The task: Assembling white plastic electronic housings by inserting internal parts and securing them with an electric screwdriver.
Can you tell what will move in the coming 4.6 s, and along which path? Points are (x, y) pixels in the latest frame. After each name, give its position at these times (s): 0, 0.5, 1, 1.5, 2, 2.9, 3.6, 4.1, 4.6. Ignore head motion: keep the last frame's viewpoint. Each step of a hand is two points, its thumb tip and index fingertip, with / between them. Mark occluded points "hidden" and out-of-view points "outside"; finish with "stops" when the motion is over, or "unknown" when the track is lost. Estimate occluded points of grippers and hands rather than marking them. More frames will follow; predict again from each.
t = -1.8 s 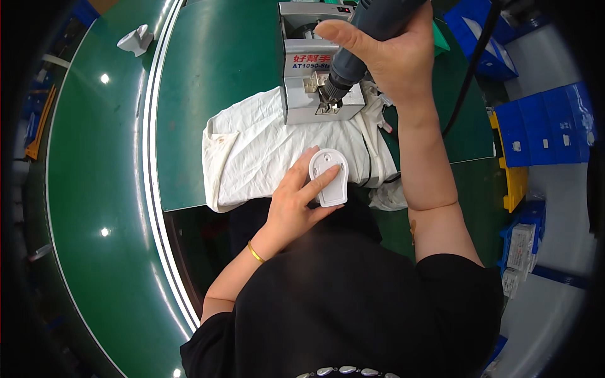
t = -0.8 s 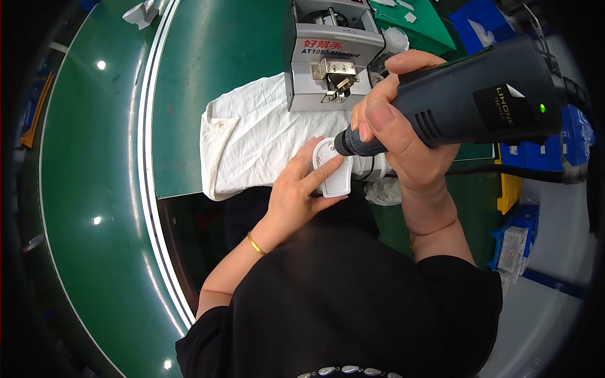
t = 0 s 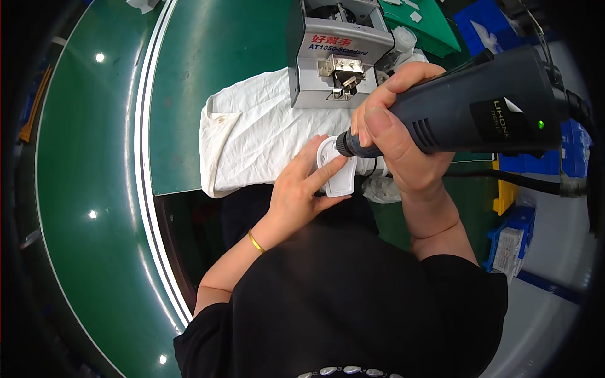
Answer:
dark electric screwdriver: (456, 108) (477, 82) (439, 98) (448, 96) stops
white plastic housing: (337, 167) (342, 165) (322, 165) (104, 109) (114, 73) stops
white plastic housing: hidden hidden hidden hidden outside outside (295, 197) (327, 155) (330, 166)
left hand: (339, 195)/(346, 157) (328, 191)/(354, 165) (274, 180)/(280, 159) (122, 115)/(111, 120) (105, 215)/(93, 225) (196, 374)/outside (293, 218)/(282, 135) (337, 187)/(304, 108) (340, 205)/(314, 116)
right hand: (362, 118)/(382, 83) (449, 68)/(449, 50) (433, 83)/(435, 75) (443, 78)/(454, 71) (308, 160)/(301, 148) (263, 203)/(252, 197) (313, 249)/(291, 152) (406, 85)/(418, 84) (422, 94)/(428, 70)

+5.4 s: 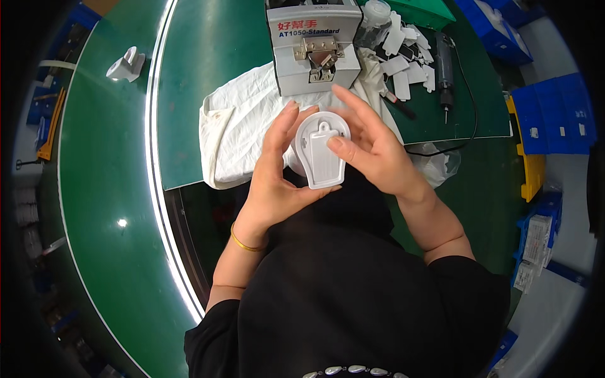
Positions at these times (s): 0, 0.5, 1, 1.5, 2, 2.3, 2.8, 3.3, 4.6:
dark electric screwdriver: (444, 71) (444, 71) (445, 70) (440, 47) outside outside outside (421, 32) (384, 40)
white plastic housing: (321, 149) (316, 148) (318, 150) (324, 150) (327, 151) (328, 151) (329, 150) (331, 150) (337, 150)
left hand: (338, 188)/(291, 102) (322, 156)/(279, 99) (337, 184)/(293, 107) (335, 180)/(335, 132) unknown
right hand: (331, 148)/(327, 102) (324, 153)/(327, 103) (434, 66)/(457, 62) (447, 52)/(437, 21) (340, 13)/outside (337, 10)/outside outside (332, 62)/(349, 23) (306, 78)/(323, 39)

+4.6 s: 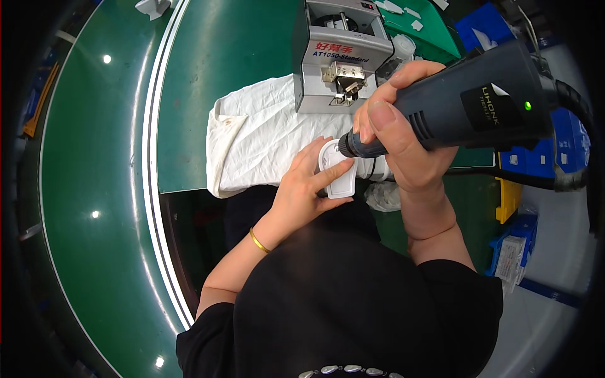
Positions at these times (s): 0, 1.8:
dark electric screwdriver: (449, 106) (436, 102)
white plastic housing: (337, 169) (120, 107)
left hand: (342, 198)/(353, 162) (137, 123)/(127, 118)
right hand: (364, 113)/(385, 79) (436, 84)/(448, 81)

